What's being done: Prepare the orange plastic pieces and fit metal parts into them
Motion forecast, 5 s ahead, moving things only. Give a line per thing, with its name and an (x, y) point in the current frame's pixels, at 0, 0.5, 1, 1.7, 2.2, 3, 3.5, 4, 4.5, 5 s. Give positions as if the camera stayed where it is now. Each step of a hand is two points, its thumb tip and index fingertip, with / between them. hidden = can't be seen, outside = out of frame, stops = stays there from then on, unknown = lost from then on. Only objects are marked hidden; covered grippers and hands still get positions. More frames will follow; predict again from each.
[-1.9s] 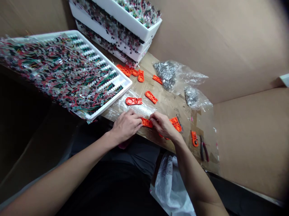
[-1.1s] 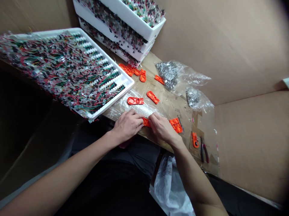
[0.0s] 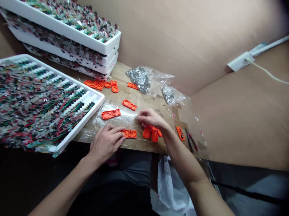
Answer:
orange plastic shell: (128, 134) (128, 133) (128, 132) (125, 133) (123, 133) (123, 133) (122, 134) (122, 133) stops
left hand: (124, 137)/(124, 136) (124, 137)/(124, 136) (124, 137)/(123, 136) (126, 141)/(121, 139) (126, 141)/(120, 139) (126, 142)/(120, 139) (124, 144)/(126, 141) stops
right hand: (140, 118)/(141, 119) (169, 106)/(170, 106) unknown

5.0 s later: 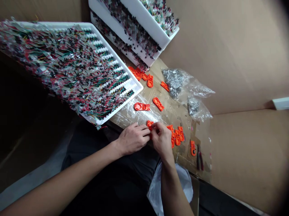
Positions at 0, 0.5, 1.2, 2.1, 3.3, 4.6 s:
orange plastic shell: (150, 127) (150, 129) (151, 129) (169, 133) stops
orange plastic shell: (142, 107) (142, 107) (142, 107) (148, 113) (164, 132) (164, 132)
orange plastic shell: (158, 104) (158, 104) (158, 104) (158, 104) (151, 126) (149, 131)
left hand: (149, 139)/(149, 138) (149, 139)/(149, 138) (149, 140)/(150, 138) (145, 117)/(147, 112) (149, 135)/(148, 127) (151, 138)/(159, 115)
right hand: (154, 128)/(151, 129) (154, 128)/(154, 132) (153, 128)/(155, 132) (199, 127)/(196, 127) (190, 123)/(189, 121) (155, 127)/(155, 127)

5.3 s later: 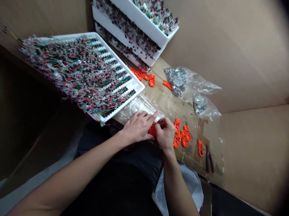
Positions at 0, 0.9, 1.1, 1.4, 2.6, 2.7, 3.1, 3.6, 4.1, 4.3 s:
left hand: (154, 135)/(161, 110) (154, 136)/(161, 110) (154, 137)/(161, 110) (154, 135)/(160, 110) (154, 136)/(160, 111) (153, 136)/(160, 111) (151, 134)/(160, 112) (149, 127)/(158, 110) stops

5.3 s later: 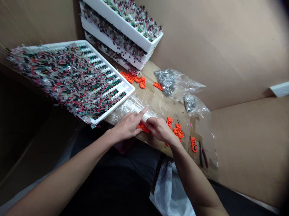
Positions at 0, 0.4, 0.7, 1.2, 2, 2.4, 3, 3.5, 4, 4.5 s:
orange plastic shell: (143, 127) (147, 124) (162, 127) (160, 131) stops
orange plastic shell: (158, 86) (158, 86) (158, 86) (145, 109) (145, 116) (144, 114) (142, 115) (143, 119) (139, 123) (140, 124)
left hand: (142, 128)/(148, 108) (144, 129)/(148, 116) (160, 136)/(157, 128) (143, 119)/(145, 116) (147, 122)/(145, 120) (146, 121)/(141, 113) (143, 121)/(145, 106) (145, 128)/(146, 108) (140, 131)/(140, 120) (139, 134)/(144, 118)
right hand: (147, 125)/(149, 128) (153, 110)/(151, 111) (158, 87)/(159, 86) (185, 99)/(180, 100) (175, 105)/(174, 105) (173, 106)/(175, 107) (157, 117)/(155, 115) (152, 119)/(154, 120) (152, 133)/(152, 132) (150, 129)/(149, 129)

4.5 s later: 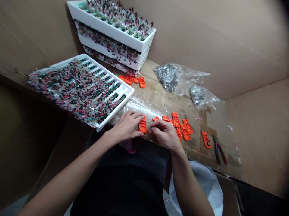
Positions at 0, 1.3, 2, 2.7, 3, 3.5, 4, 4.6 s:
left hand: (143, 134)/(146, 118) (148, 132)/(147, 108) (148, 133)/(145, 108) (148, 132)/(143, 106) (147, 131)/(144, 106) (149, 132)/(145, 107) stops
right hand: (152, 128)/(151, 128) (149, 123)/(151, 128) (147, 123)/(149, 127) (149, 123)/(146, 125) (146, 129)/(142, 130) (168, 111)/(167, 113) (168, 111)/(167, 113) (151, 123)/(150, 124)

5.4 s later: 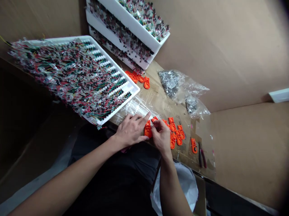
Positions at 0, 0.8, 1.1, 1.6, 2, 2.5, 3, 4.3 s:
orange plastic shell: (148, 129) (147, 129) (148, 129) (149, 129) (153, 126) (154, 129) (156, 128) (156, 130)
left hand: (148, 136)/(152, 112) (148, 137)/(153, 112) (148, 136)/(152, 112) (147, 136)/(152, 112) (145, 133)/(153, 113) (154, 124)/(154, 121) (154, 122)/(153, 119) (122, 92)/(125, 94)
right hand: (153, 126)/(152, 125) (152, 126)/(152, 129) (151, 126)/(152, 129) (152, 126)/(152, 130) (177, 139)/(175, 140) (170, 145)/(167, 144) (174, 147)/(172, 147) (169, 151)/(170, 150)

